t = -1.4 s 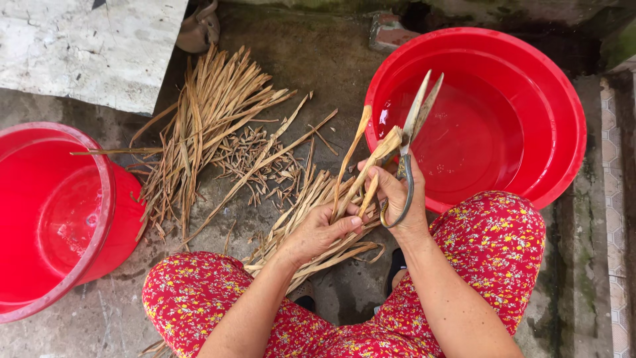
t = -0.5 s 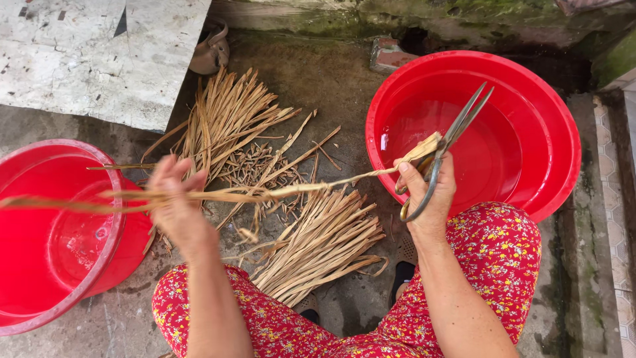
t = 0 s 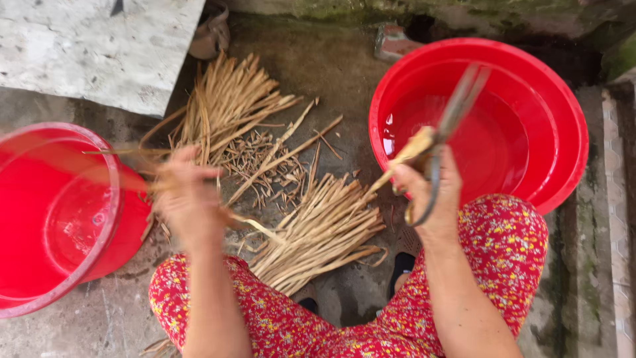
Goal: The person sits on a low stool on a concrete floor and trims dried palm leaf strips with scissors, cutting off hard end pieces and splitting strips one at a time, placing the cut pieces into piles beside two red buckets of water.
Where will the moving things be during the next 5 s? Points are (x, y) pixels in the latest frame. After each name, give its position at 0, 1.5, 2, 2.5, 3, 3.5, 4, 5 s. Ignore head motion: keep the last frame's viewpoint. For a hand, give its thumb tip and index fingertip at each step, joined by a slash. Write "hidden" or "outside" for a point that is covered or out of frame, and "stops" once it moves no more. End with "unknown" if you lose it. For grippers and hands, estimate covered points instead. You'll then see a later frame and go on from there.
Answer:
large metal scissors: (438, 141) (401, 163) (350, 191) (349, 190) (365, 180) (372, 180) (440, 157) (367, 184)
small bunch of dried palm strips: (224, 211) (332, 202) (310, 192) (308, 189) (320, 190) (341, 187) (361, 204) (309, 190)
left hand: (175, 168)/(204, 176) (357, 198)/(360, 194) (327, 177)/(328, 175) (327, 177)/(326, 175) (338, 179)/(337, 171) (357, 191)/(360, 175) (365, 216)/(379, 220) (321, 167)/(318, 144)
right hand: (398, 167)/(418, 138) (369, 190)/(383, 159) (331, 221)/(351, 178) (336, 216)/(349, 185) (344, 200)/(353, 178) (347, 202)/(354, 179) (394, 172)/(411, 151) (342, 213)/(350, 177)

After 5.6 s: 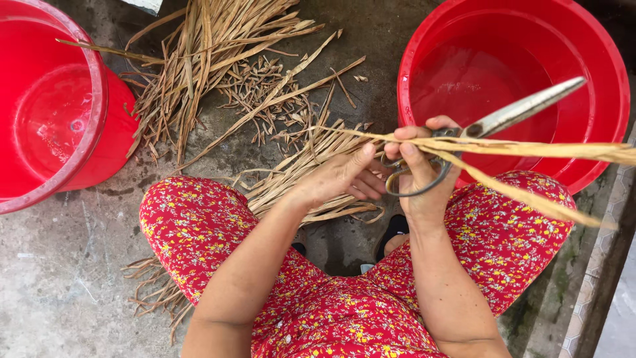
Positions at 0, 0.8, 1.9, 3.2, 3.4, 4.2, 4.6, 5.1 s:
large metal scissors: (473, 131) (324, 201) (367, 121) (387, 115) (383, 124) (385, 94) (398, 97) (390, 99)
small bunch of dried palm strips: (437, 145) (255, 113) (281, 86) (269, 101) (249, 99) (231, 101) (208, 95) (225, 111)
left hand: (365, 141)/(383, 160) (226, 71)/(245, 57) (302, 85)/(301, 78) (287, 96)/(284, 83) (259, 86)/(267, 80) (230, 99)/(246, 100) (199, 96)/(215, 96) (225, 110)/(239, 106)
right hand: (406, 143)/(429, 121) (339, 215)/(325, 194) (372, 164)/(376, 112) (381, 141)/(379, 114) (377, 150)/(371, 125) (380, 119)/(371, 91) (387, 124)/(383, 89) (386, 123)/(374, 103)

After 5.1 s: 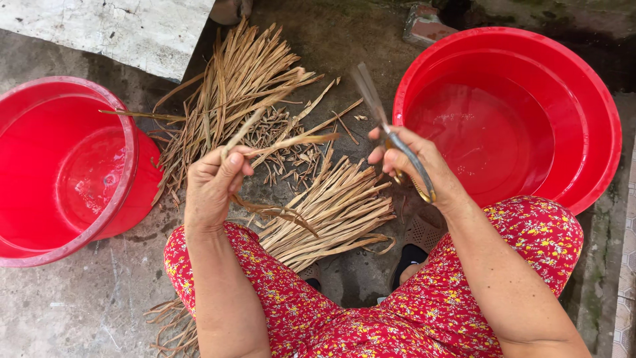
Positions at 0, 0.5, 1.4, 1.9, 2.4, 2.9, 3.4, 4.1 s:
large metal scissors: (387, 132) (352, 160) (434, 105) (442, 121) (436, 115) (435, 112) (423, 109) (354, 160)
small bunch of dried palm strips: (237, 155) (280, 177) (217, 55) hidden hidden hidden hidden hidden
dried palm leaf strip: hidden hidden hidden hidden hidden (323, 162) (360, 182) (337, 178)
left hand: (237, 154)/(249, 150) (294, 172)/(306, 169) (135, 33)/(131, 15) (278, 174)/(274, 170) (331, 198)/(323, 197) (331, 171)/(330, 167) (352, 198)/(357, 184) (327, 149)/(330, 147)
right hand: (384, 155)/(373, 137) (357, 184)/(347, 164) (424, 127)/(415, 116) (431, 136)/(421, 129) (426, 135)/(417, 124) (419, 136)/(416, 122) (386, 149)/(401, 114) (342, 196)/(355, 145)

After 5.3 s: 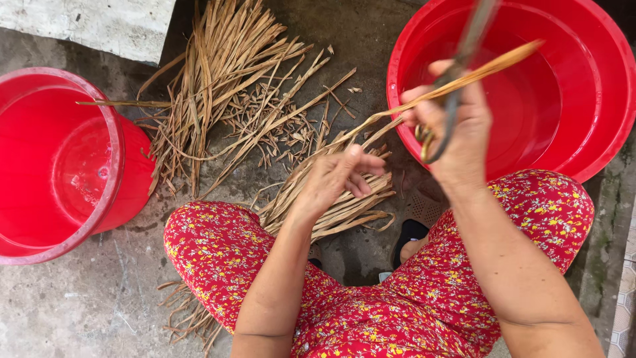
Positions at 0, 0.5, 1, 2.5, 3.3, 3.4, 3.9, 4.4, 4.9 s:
large metal scissors: (455, 75) (374, 179) (359, 166) (419, 79) (416, 79) (414, 82) (429, 74) (428, 70) (369, 108)
dried palm leaf strip: (407, 105) (255, 149) (240, 122) (171, 32) (250, 146) (250, 146) hidden hidden hidden
dried palm leaf strip: (358, 143) (358, 143) (358, 143) (358, 143) (358, 143) (358, 143) (354, 136) (420, 145) (357, 147)
left hand: (351, 146)/(374, 153) (200, 122)/(207, 113) (239, 117)/(239, 103) (54, 88)/(52, 61) (222, 144)/(214, 150) (273, 135)/(268, 130) (353, 140)/(354, 131) (362, 154)/(364, 137) (332, 129)/(336, 115)
right hand: (419, 106)/(434, 76) (379, 200)/(363, 169) (373, 190)/(360, 160) (405, 102)/(405, 86) (401, 105)/(402, 88) (400, 105)/(401, 87) (410, 102)/(417, 80) (391, 110)/(410, 71) (354, 151)/(374, 99)

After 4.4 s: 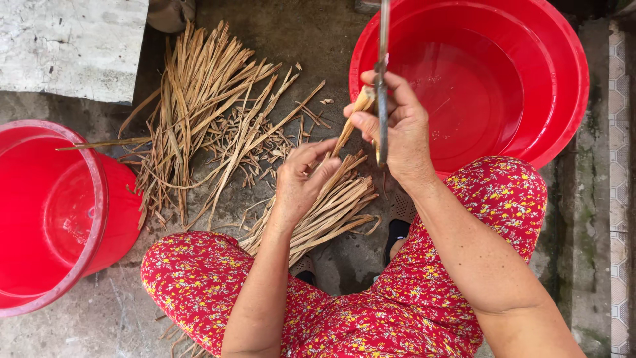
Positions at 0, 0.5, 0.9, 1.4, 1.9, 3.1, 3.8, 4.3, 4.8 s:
large metal scissors: (382, 75) (333, 117) (317, 137) (318, 138) (405, 76) (360, 112) (353, 109) (346, 124) (360, 103)
dried palm leaf strip: (335, 152) (288, 159) (283, 160) (278, 162) (330, 131) (247, 164) (257, 152) (227, 178) (181, 164)
left hand: (335, 162)/(335, 145) (301, 142)/(304, 128) (295, 140)/(291, 120) (294, 139)/(287, 116) (341, 165)/(352, 162) (275, 153)/(285, 143) (269, 165)/(280, 155) (242, 168)/(253, 161) (163, 151)/(173, 130)
right hand: (353, 117)/(366, 77) (325, 161)/(337, 108) (312, 176)/(320, 126) (315, 171)/(318, 132) (377, 102)/(383, 75) (355, 143)/(359, 108) (349, 134)/(346, 117) (345, 149)/(342, 139) (355, 123)/(352, 116)

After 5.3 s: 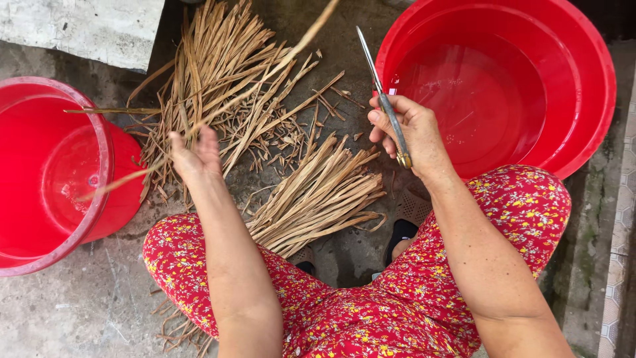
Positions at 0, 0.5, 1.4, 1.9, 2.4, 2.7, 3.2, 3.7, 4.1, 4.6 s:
large metal scissors: (382, 95) (370, 94) (364, 95) (363, 98) (366, 96) (386, 81) (508, 64) (475, 80) (455, 88) (438, 82)
left hand: (168, 132)/(182, 132) outside outside/(527, 352) outside outside outside (465, 272)/(452, 216) (333, 172)/(330, 165) (330, 194)/(323, 190) (328, 160)/(326, 158)
right hand: (373, 112)/(371, 105) (361, 112)/(360, 102) (357, 115)/(356, 104) (357, 117)/(357, 104) (360, 117)/(359, 103) (379, 103)/(377, 90) (494, 69)/(485, 66) (456, 92)/(453, 81) (435, 109)/(436, 92) (420, 105)/(422, 87)

